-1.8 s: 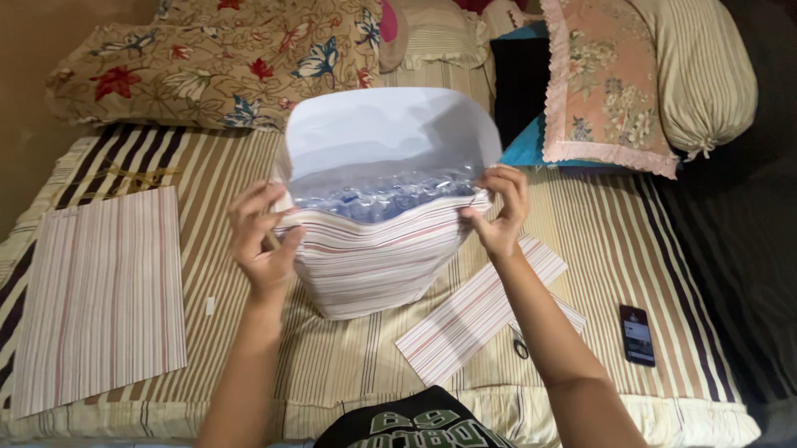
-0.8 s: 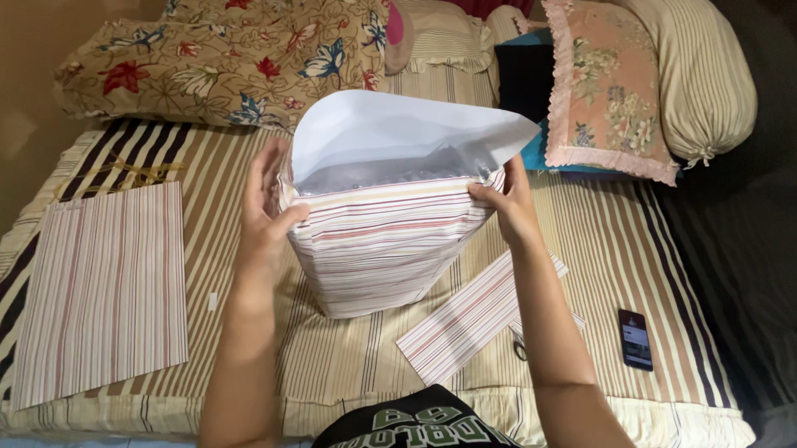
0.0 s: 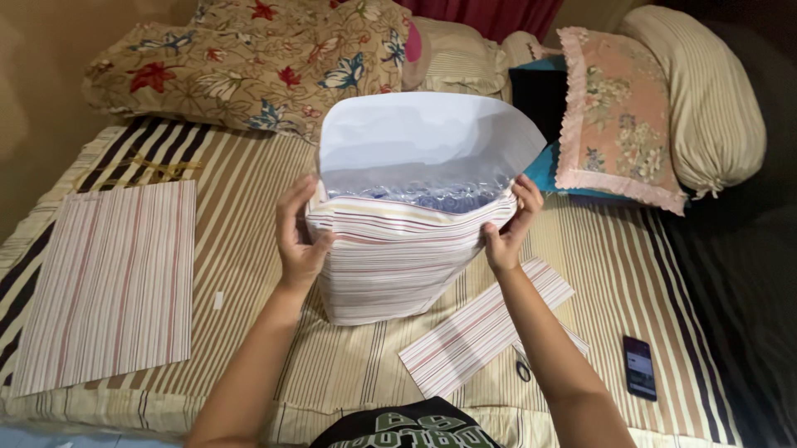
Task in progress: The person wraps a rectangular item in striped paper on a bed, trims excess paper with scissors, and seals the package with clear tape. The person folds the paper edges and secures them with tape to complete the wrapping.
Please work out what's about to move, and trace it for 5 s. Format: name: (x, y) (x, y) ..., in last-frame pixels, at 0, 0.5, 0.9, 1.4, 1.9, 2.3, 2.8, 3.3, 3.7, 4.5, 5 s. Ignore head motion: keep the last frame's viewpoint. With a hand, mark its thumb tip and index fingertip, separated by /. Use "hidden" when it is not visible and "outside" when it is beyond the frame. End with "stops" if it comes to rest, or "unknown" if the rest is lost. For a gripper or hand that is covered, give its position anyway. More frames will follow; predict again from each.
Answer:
striped paper-wrapped package: (411, 218) (416, 216) (410, 213) (406, 210) (402, 208) (399, 204) (402, 204) (401, 199) (395, 199) (392, 201) (364, 215)
left hand: (335, 235)/(313, 186) (339, 244)/(320, 214) (319, 213)/(310, 214) (324, 196)/(311, 203) (322, 188)/(291, 162) (315, 188)/(256, 138) (321, 187)/(313, 137) (315, 189)/(318, 143) (317, 190)/(322, 146) (313, 189)/(305, 150) (306, 242)/(286, 212)
right hand: (484, 222)/(517, 185) (486, 231)/(501, 195) (487, 204)/(490, 203) (487, 189)/(490, 196) (476, 180)/(490, 186) (479, 182)/(502, 143) (482, 178)/(479, 158) (484, 177)/(486, 143) (484, 180)/(486, 143) (479, 182)/(485, 146) (432, 245)/(445, 202)

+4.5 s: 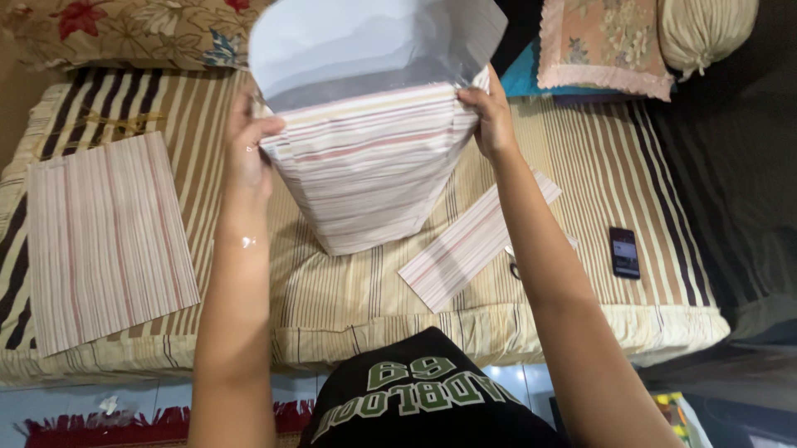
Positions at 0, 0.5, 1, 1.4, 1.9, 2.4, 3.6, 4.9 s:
striped paper-wrapped package: (371, 124) (344, 148) (375, 123) (394, 183) (371, 207) (319, 212) stops
long striped paper strip: (471, 244) (471, 244) (471, 244) (471, 244) (471, 244) (502, 238) (555, 286) (555, 286)
wide clear tape roll: hidden hidden hidden hidden hidden hidden (522, 171) (460, 182)
left hand: (281, 121)/(265, 76) (287, 185)/(261, 155) (321, 148)/(301, 95) (401, 128)/(409, 114) (383, 174)/(371, 158) (451, 243)/(454, 222) (504, 174)/(508, 164) (463, 189)/(453, 149)
right hand: (466, 95)/(470, 51) (422, 174)/(432, 125) (418, 197)/(458, 173) (392, 228)/(411, 240) (377, 241)/(390, 249) (524, 256)/(536, 265) (532, 206)/(543, 184) (476, 175)/(480, 169)

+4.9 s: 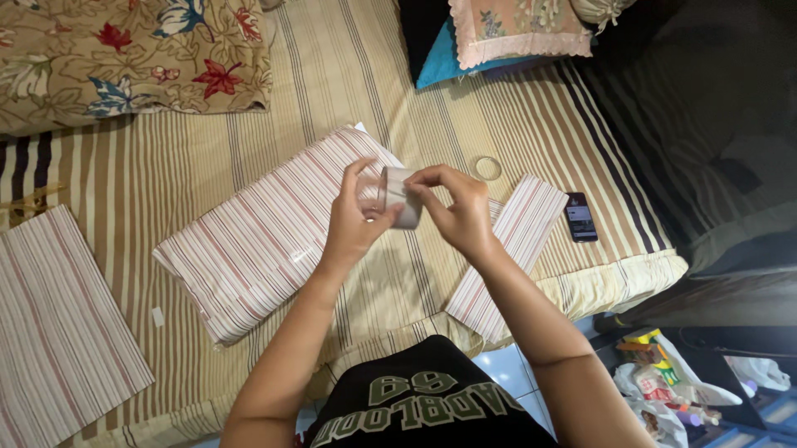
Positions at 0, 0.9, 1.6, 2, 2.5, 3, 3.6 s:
wide clear tape roll: (398, 198) (408, 202) (400, 204) (405, 201) (403, 185) (387, 190) (376, 211)
black-handled scissors: hidden hidden hidden (447, 239) (422, 242) (437, 246) (468, 168)
left hand: (403, 204)/(384, 163) (403, 175)/(405, 166) (389, 193)/(390, 167) (393, 181)/(391, 161) (395, 159)/(388, 129) (381, 161)/(376, 127) (380, 183)/(391, 148)
right hand: (413, 188)/(415, 181) (400, 224)/(412, 161) (438, 233)/(444, 215) (452, 241)/(456, 228) (431, 238)/(430, 226) (446, 261)/(455, 256) (499, 197)/(488, 172)

